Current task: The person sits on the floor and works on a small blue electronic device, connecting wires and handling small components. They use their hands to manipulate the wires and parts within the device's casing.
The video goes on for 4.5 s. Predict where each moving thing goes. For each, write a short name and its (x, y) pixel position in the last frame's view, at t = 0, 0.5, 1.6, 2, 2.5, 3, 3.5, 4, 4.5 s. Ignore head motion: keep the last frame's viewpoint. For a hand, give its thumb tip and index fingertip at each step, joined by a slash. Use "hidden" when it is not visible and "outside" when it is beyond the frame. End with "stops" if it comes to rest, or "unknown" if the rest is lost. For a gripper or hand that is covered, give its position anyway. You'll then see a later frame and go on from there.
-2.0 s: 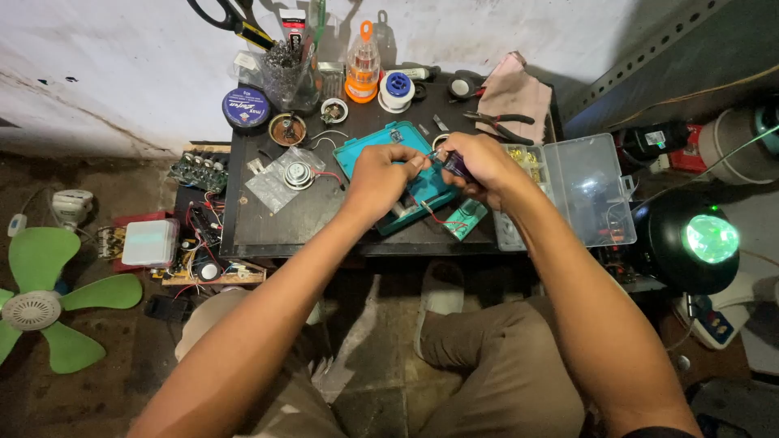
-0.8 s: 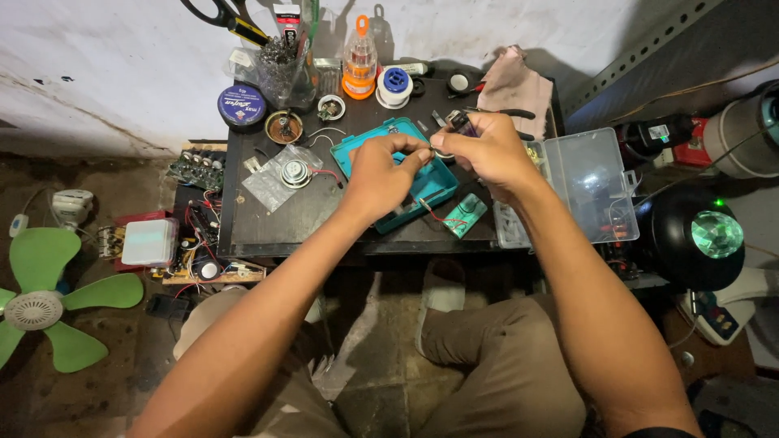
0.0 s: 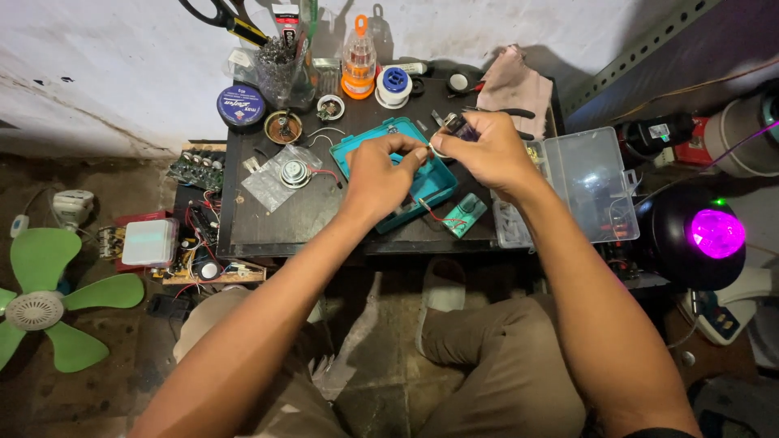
purple lighter: (459, 127) (457, 129) (531, 93) (490, 102) (489, 110) stops
left hand: (418, 148)/(429, 147) (419, 145)/(431, 151) (387, 127)/(397, 112) (348, 113)/(354, 95) (358, 117)/(365, 107) (397, 139)/(401, 139) (389, 128)/(397, 130) (377, 156)/(381, 158) (358, 143)/(359, 143)
right hand: (434, 139)/(439, 141) (431, 138)/(435, 144) (520, 97)/(530, 80) (496, 103)/(500, 89) (471, 136)/(474, 123) (429, 215)/(432, 206) (475, 169)/(472, 160) (461, 167)/(460, 158) (465, 166)/(462, 156)

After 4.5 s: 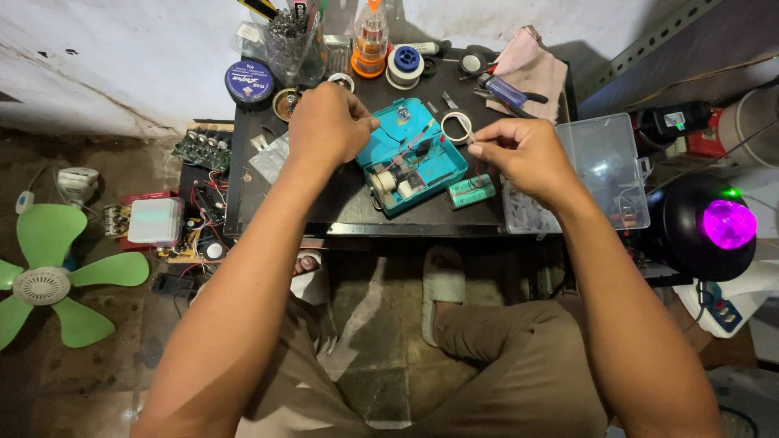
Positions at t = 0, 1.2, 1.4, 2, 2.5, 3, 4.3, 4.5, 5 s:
small sleeved wire connector: (470, 140) (463, 144) (456, 147) (450, 152) (448, 152) (448, 158) hidden hidden hidden
left hand: (367, 122)/(368, 123) (421, 129)/(429, 123) (434, 139)/(443, 136) (433, 145)/(441, 146) (430, 146)/(440, 148) (431, 154)/(438, 157) (376, 133)/(405, 122) (388, 121)/(414, 112) (364, 103)/(379, 98)
right hand: (476, 149)/(473, 139) (472, 148)/(467, 142) (464, 154)/(461, 147) (455, 160)/(453, 149) (455, 162)/(451, 150) (456, 164)/(450, 157) (525, 137)/(520, 134) (500, 164)/(504, 150) (499, 161)/(499, 152)

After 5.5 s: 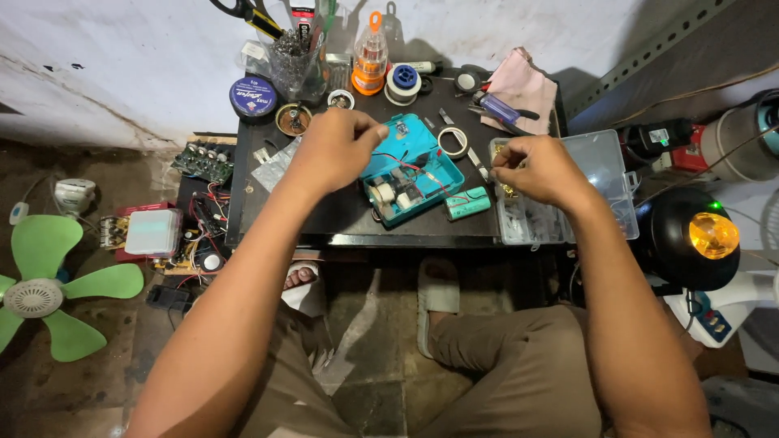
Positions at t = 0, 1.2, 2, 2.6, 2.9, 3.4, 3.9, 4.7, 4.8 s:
left hand: (379, 129)/(382, 137) (371, 136)/(369, 157) (356, 144)/(357, 144) (349, 138)/(351, 138) (345, 145)/(348, 147) (362, 132)/(378, 106) (403, 149)/(404, 156) (404, 151)/(402, 163) (406, 149)/(403, 163)
right hand: (497, 174)/(495, 165) (402, 197)/(407, 192) (463, 170)/(458, 165) (464, 159)/(463, 148) (469, 207)/(466, 202) (470, 190)/(464, 187) (483, 175)/(477, 170) (433, 250)/(437, 247) (421, 250)/(426, 247)

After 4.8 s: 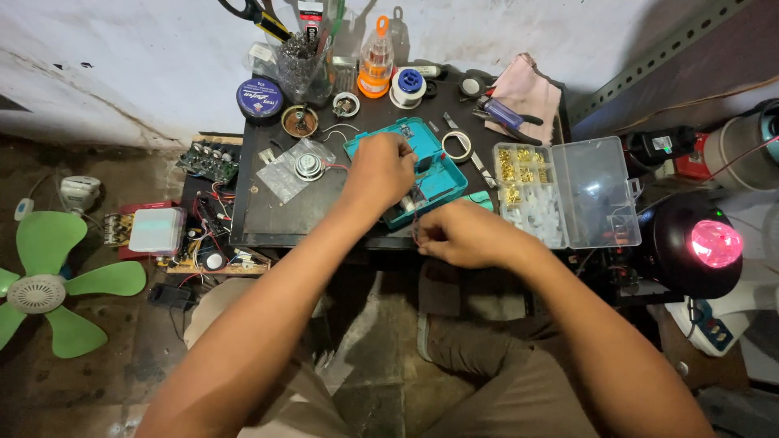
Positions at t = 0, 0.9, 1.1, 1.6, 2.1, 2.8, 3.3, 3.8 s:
small sleeved wire connector: hidden (488, 180) (489, 178) (480, 169) (464, 149) (446, 156) (439, 158) (438, 159)
left hand: (409, 152)/(407, 166) (420, 161)/(416, 158) (419, 161)/(416, 156) (415, 158)/(415, 156) (417, 156)/(418, 154) (423, 159)/(425, 163) stops
right hand: (423, 253)/(428, 250) (500, 187)/(498, 179) (500, 189)/(492, 177) (491, 171)/(485, 162) (463, 160)/(467, 143) (448, 159)/(446, 150) (443, 161)/(440, 155) (442, 162)/(439, 156)

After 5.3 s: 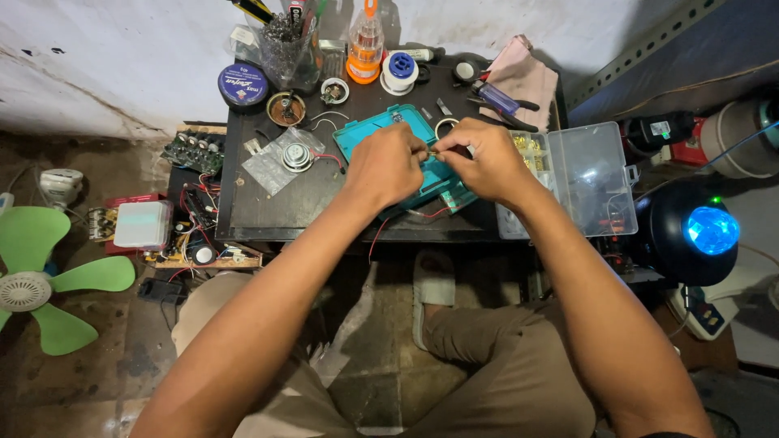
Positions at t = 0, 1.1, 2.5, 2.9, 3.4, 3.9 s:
left hand: (411, 150)/(412, 169) (415, 148)/(419, 150) (383, 100)/(386, 98) (362, 156)/(359, 160) (360, 198)/(355, 180) (363, 196)/(358, 172)
right hand: (439, 154)/(435, 152) (434, 196)/(427, 196) (435, 158)/(438, 158) (437, 164)/(437, 157) (436, 164)/(437, 157) (415, 182)/(430, 161)

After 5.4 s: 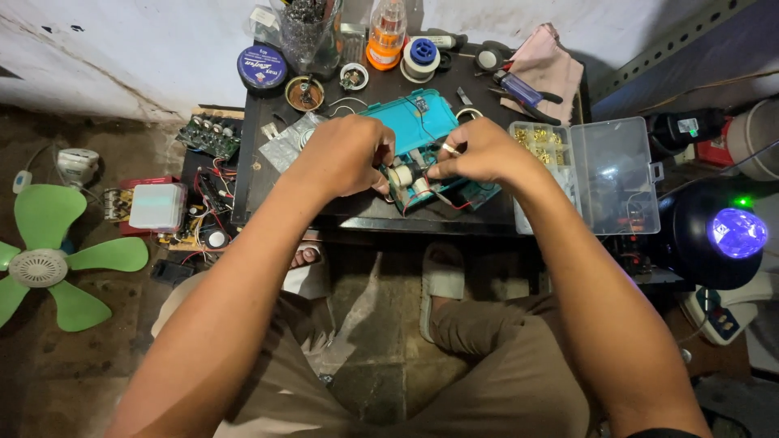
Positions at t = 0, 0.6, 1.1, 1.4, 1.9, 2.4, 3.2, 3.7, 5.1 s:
left hand: (387, 190)/(385, 164) (386, 189)/(383, 164) (383, 191)/(382, 162) (387, 189)/(382, 164) (384, 187)/(380, 164) (385, 195)/(380, 165) (383, 198)/(381, 166) (382, 184)/(381, 163) (426, 142)/(418, 146)
right hand: (433, 174)/(444, 167) (435, 182)/(444, 169) (430, 168)/(445, 163) (430, 170)/(444, 166) (431, 172)/(447, 166) (431, 173)/(446, 167) (431, 180)/(442, 170) (435, 188)/(442, 172) (457, 153)/(452, 144)

